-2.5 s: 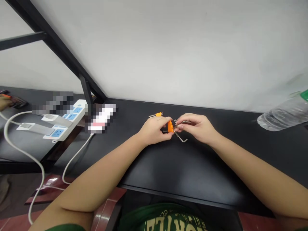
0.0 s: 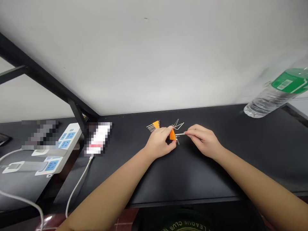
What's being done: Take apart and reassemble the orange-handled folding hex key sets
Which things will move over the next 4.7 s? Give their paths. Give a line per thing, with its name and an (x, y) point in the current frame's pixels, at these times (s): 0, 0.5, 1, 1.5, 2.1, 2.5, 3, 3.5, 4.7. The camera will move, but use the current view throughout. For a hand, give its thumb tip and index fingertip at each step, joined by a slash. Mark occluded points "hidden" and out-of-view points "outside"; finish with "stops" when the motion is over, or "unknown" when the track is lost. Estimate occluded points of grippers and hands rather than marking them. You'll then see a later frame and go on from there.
right hand: (191, 135)/(183, 135) (191, 138)/(182, 138) (185, 135)/(183, 137) (186, 133)/(184, 134) (181, 128)/(181, 125) (181, 130)/(177, 129) (178, 131)/(175, 130) (184, 129)/(182, 133) (182, 129)/(177, 127)

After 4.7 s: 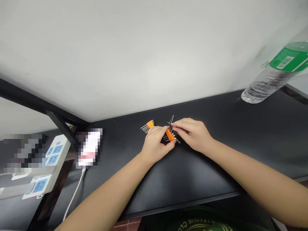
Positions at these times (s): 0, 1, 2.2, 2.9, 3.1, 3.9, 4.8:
right hand: (176, 128)/(170, 127) (174, 127)/(169, 118) (171, 128)/(173, 130) (187, 134)/(186, 136) (183, 129)/(182, 129) (178, 122)/(177, 126) (178, 128)/(175, 128)

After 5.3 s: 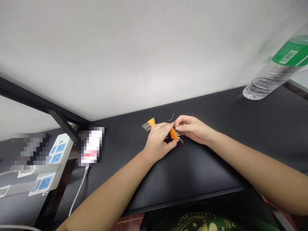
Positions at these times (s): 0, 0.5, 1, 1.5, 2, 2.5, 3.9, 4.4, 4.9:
orange hex key holder: (174, 133) (171, 132) (170, 132) (173, 132) (174, 133) (175, 133) (172, 127) (183, 117) (186, 115)
tiny silver hex key: (172, 117) (172, 117) (181, 126) (180, 121) (175, 124) hidden hidden hidden hidden
left hand: (176, 138)/(176, 125) (173, 135)/(173, 123) (172, 135)/(172, 122) (174, 137)/(172, 122) (176, 137)/(174, 124) (177, 137)/(176, 124) (168, 126)/(166, 118) (150, 115)/(166, 115) (120, 109)/(139, 109)
right hand: (177, 129)/(178, 127) (177, 122)/(172, 119) (187, 125)/(185, 127) (181, 120)/(177, 116) (179, 123)/(173, 124) (179, 124)/(172, 126) (170, 131)/(170, 127) (181, 115)/(184, 115) (190, 112)/(189, 110)

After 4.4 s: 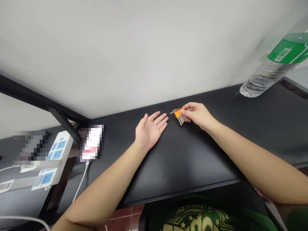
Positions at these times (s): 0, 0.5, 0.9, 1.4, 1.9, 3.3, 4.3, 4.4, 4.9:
orange hex key holder: (150, 120) (150, 120) (151, 120) (156, 125) (170, 133) (154, 128) (149, 122) stops
large silver hex key: hidden hidden hidden hidden hidden hidden (164, 130) (161, 133) (158, 135)
left hand: (148, 113)/(163, 112) (118, 106)/(136, 106) (156, 126)/(153, 115) (161, 130)/(157, 120) (175, 138)/(172, 128) (159, 133)/(157, 124) (154, 126)/(151, 115) stops
right hand: (178, 112)/(181, 113) (187, 110)/(187, 108) (187, 109)/(185, 110) (174, 112)/(173, 112) (167, 118)/(169, 126) (166, 134)/(173, 135) (171, 129)/(170, 128) (166, 134)/(164, 133) (164, 137)/(166, 138)

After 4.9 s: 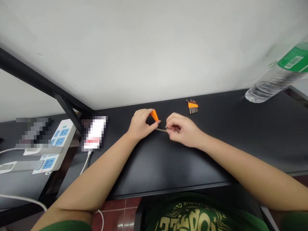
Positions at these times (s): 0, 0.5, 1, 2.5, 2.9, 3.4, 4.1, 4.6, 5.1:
orange hex key holder: (154, 116) (161, 122) stops
large silver hex key: (163, 130) (170, 118) (170, 119) (163, 113) (165, 116) (166, 118) (163, 114) (164, 113) (166, 115)
medium silver hex key: hidden (174, 131) (174, 131) (174, 131) (174, 131) (174, 131) (171, 128) (168, 126) (167, 128)
left hand: (159, 121)/(156, 112) (164, 129)/(163, 118) (166, 132)/(167, 121) (165, 128)/(162, 118) (166, 131)/(165, 120) (166, 132)/(165, 122) (164, 128)/(163, 118) (162, 127)/(164, 116) (164, 129)/(166, 117)
right hand: (168, 132)/(170, 133) (175, 115)/(176, 117) (173, 116)/(173, 117) (172, 118)/(175, 120) (174, 117)/(176, 118) (167, 121)/(171, 121) (177, 135)/(178, 137) (179, 134)/(179, 135) (176, 135)/(176, 136)

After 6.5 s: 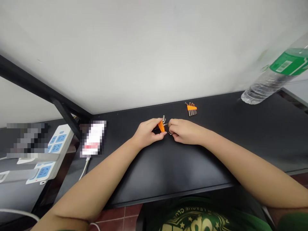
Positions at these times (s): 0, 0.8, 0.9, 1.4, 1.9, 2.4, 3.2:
small silver hex key: hidden (174, 137) (174, 137) (174, 137) (174, 137) (172, 132) (169, 124)
left hand: (165, 132)/(164, 121) (165, 131)/(161, 124) (165, 131)/(161, 126) (164, 131)/(160, 127) (165, 134)/(161, 125) (162, 128)/(158, 120) (164, 132)/(162, 123)
right hand: (175, 133)/(174, 136) (168, 123)/(170, 120) (168, 124)/(169, 120) (168, 127)/(161, 128) (176, 127)/(171, 125) (174, 141)/(174, 144) (173, 121)/(171, 121)

